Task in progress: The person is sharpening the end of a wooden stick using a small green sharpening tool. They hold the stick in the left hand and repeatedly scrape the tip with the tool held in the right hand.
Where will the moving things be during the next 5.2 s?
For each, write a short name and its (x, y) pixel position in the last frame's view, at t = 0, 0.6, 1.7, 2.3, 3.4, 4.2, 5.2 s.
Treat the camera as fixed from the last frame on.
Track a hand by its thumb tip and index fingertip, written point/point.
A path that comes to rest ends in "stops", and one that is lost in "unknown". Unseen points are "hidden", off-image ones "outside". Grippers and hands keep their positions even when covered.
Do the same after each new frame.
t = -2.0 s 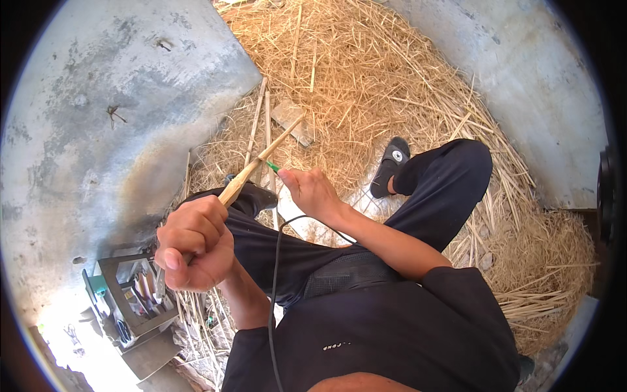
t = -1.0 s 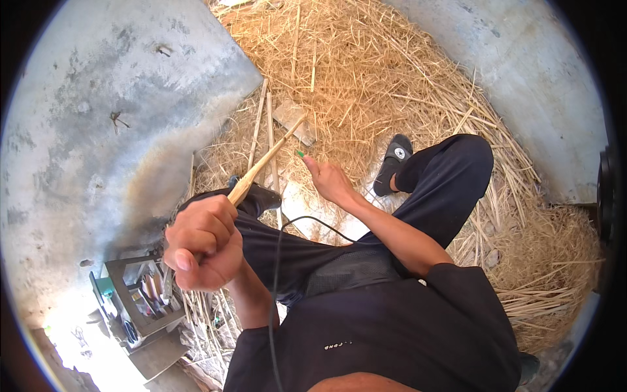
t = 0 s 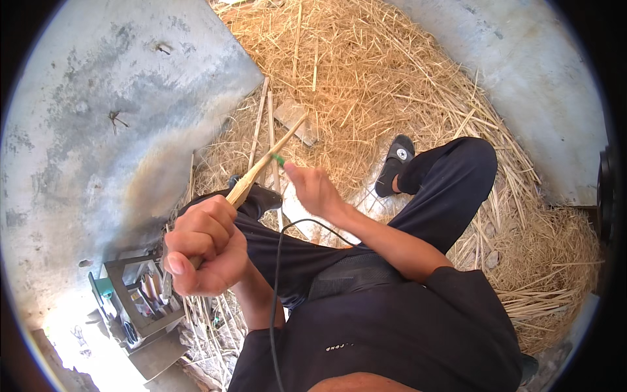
tapered wooden stick: (251, 175) (255, 185) (263, 189) (269, 202) (270, 175) (281, 162) (247, 163)
small green-handled knife: (279, 160) (274, 185) (274, 175) (270, 174) (285, 170) (277, 165) (279, 159)
left hand: (167, 260)/(209, 254) (201, 287)/(221, 270) (206, 277)/(222, 266) (217, 280)/(230, 272) (230, 247)/(243, 241) (235, 229)/(251, 233) (189, 248)/(210, 244)
right hand: (293, 166)/(302, 184) (289, 188)/(313, 199) (286, 192)/(302, 201) (285, 186)/(299, 193) (294, 178)/(315, 193) (308, 170)/(321, 182) (289, 171)/(308, 182)

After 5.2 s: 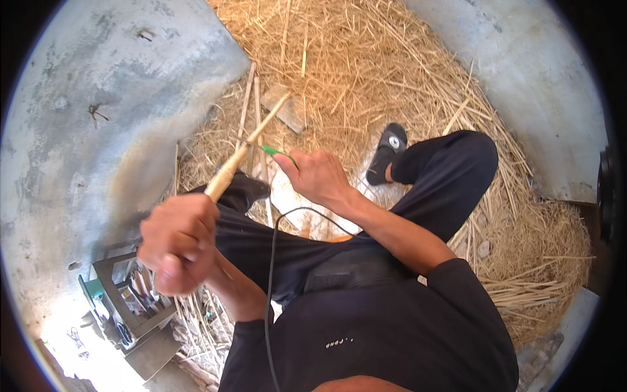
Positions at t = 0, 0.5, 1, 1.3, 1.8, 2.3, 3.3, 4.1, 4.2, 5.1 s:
tapered wooden stick: (235, 160) (244, 145) (236, 121) (234, 150) (236, 187) (235, 175) (236, 170) (242, 170) (241, 169) (236, 168)
small green-handled knife: (268, 150) (262, 143) (283, 114) (277, 135) (262, 185) (280, 147) (281, 151) (288, 152) (288, 145) (273, 156)
left hand: (174, 265)/(197, 253) (176, 234)/(203, 232) (129, 185)/(174, 197) (164, 258)/(203, 249) (168, 310)/(206, 288) (153, 294)/(199, 278) (149, 293)/(198, 277) (145, 286)/(191, 274) (143, 286)/(190, 274) (133, 282)/(177, 277)
right hand: (279, 163)/(300, 174) (280, 145)/(295, 162) (290, 128)/(299, 150) (282, 141)/(294, 157) (284, 176)/(300, 188) (286, 162)/(303, 177) (288, 167)/(298, 183) (297, 155)/(310, 175) (298, 151)/(310, 170) (287, 160)/(299, 181)

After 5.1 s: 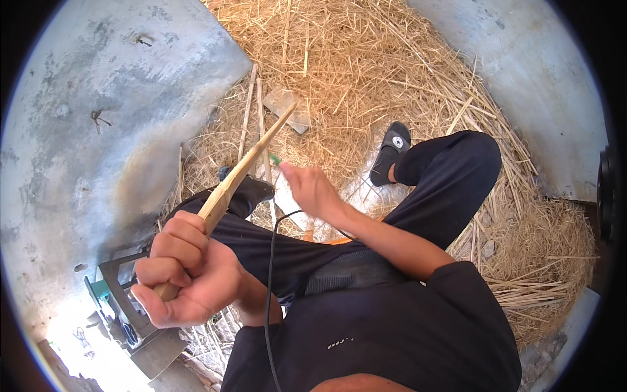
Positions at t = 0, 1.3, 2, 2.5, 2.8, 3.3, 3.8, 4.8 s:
tapered wooden stick: (233, 178) (238, 182) (250, 183) (263, 186) (262, 184) (275, 203) (251, 196) (259, 200)
small green-handled knife: (274, 160) (286, 148) (299, 142) (279, 175) (268, 185) (309, 151) (277, 167) (284, 179)
left hand: (136, 290)/(179, 284) (141, 292)/(185, 283) (167, 300)/(204, 289) (208, 317)/(224, 289) (191, 312)/(209, 287) (227, 328)/(234, 295) (182, 295)/(202, 277) (203, 302)/(224, 286)
right hand: (288, 164)/(300, 184) (291, 160)/(304, 180) (301, 150)/(313, 176) (295, 175)/(315, 187) (294, 180)/(314, 189) (306, 163)/(325, 181) (297, 178)/(310, 189) (299, 176)/(311, 190)

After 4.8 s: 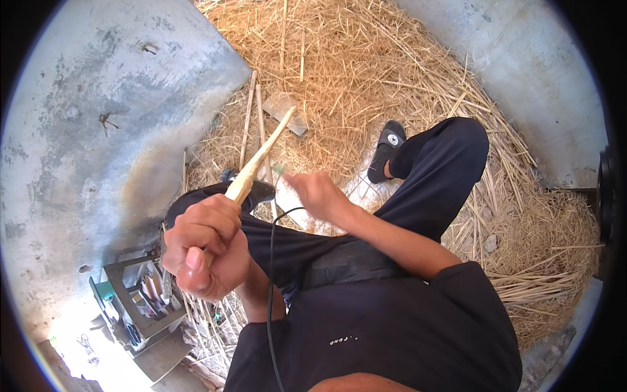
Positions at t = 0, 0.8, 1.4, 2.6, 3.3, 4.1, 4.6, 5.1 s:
tapered wooden stick: (249, 171) (241, 169) (243, 172) (238, 170) (233, 169) (238, 164) (240, 169) (235, 163)
small green-handled knife: (279, 170) (281, 151) (288, 144) (269, 132) (280, 134) (266, 149) (275, 148) (255, 159)
left hand: (195, 260)/(217, 251) (169, 253)/(196, 243) (181, 252)/(206, 244) (160, 252)/(188, 247) (149, 252)/(180, 248) (158, 258)/(187, 248) (194, 265)/(211, 257) (176, 248)/(196, 243)
right hand: (292, 165)/(306, 181) (286, 163)/(306, 183) (289, 150)/(306, 173) (279, 145)/(295, 167) (285, 143)/(300, 171) (287, 144)/(306, 169) (280, 153)/(306, 176) (271, 159)/(293, 178)

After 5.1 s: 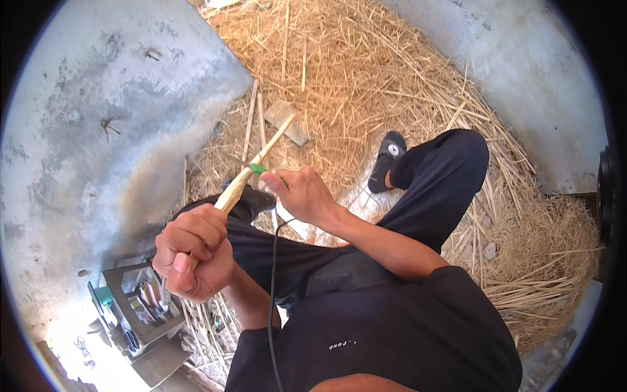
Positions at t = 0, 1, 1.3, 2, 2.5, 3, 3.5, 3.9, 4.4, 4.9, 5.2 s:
tapered wooden stick: (242, 177) (252, 159) (240, 161) (239, 160) (232, 167) (215, 165) (216, 167) (210, 164) (203, 150) (197, 150) (193, 150)
small green-handled knife: (258, 170) (280, 162) (276, 154) (274, 157) (283, 129) (268, 141) (255, 142) (249, 135) (280, 135) (265, 121) (271, 127)
left hand: (183, 261)/(202, 255) (198, 243)/(217, 239) (187, 233)/(207, 233) (165, 231)/(186, 232) (166, 236)/(190, 237) (138, 233)/(162, 233) (138, 237)/(163, 237) (138, 227)/(161, 228) (119, 198)/(144, 202) (115, 195)/(138, 199) (111, 194)/(133, 198)
right hand: (275, 171)/(296, 189) (285, 167)/(307, 188) (282, 153)/(308, 176) (274, 163)/(293, 183) (287, 142)/(306, 170) (283, 151)/(296, 177) (274, 142)/(288, 164) (264, 136)/(279, 155) (272, 134)/(285, 151) (273, 130)/(281, 147) (274, 126)/(287, 141)

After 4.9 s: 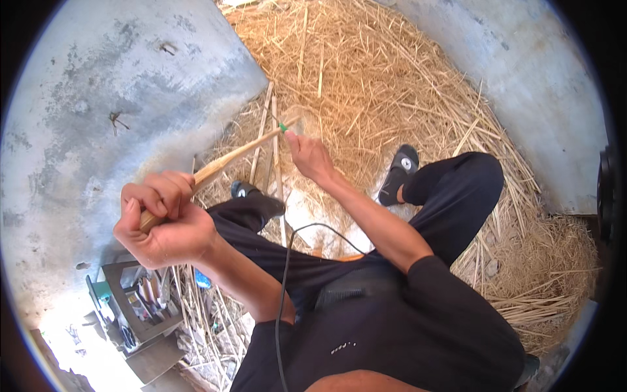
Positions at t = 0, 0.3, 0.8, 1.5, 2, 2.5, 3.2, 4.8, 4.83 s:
tapered wooden stick: (223, 162) (219, 162) (208, 167) (216, 171) (212, 159) (210, 156) (218, 160) (209, 162) (207, 162)
small green-handled knife: (283, 127) (288, 134) (295, 137) (303, 140) (293, 133) (289, 119) (310, 145) (303, 138) (301, 131)
left hand: (129, 207)/(155, 213) (123, 204)/(149, 210) (119, 210)/(144, 215) (107, 217)/(137, 227) (99, 193)/(127, 204) (99, 189)/(127, 202) (104, 192)/(134, 206) (99, 197)/(125, 203) (98, 197)/(124, 204)
right hand: (291, 138)/(297, 155) (292, 134)/(302, 149) (334, 165)/(340, 165) (306, 140)/(313, 150) (297, 138)/(303, 147) (295, 132)/(300, 145) (301, 136)/(301, 153) (306, 149)/(307, 157) (304, 145)/(305, 153)

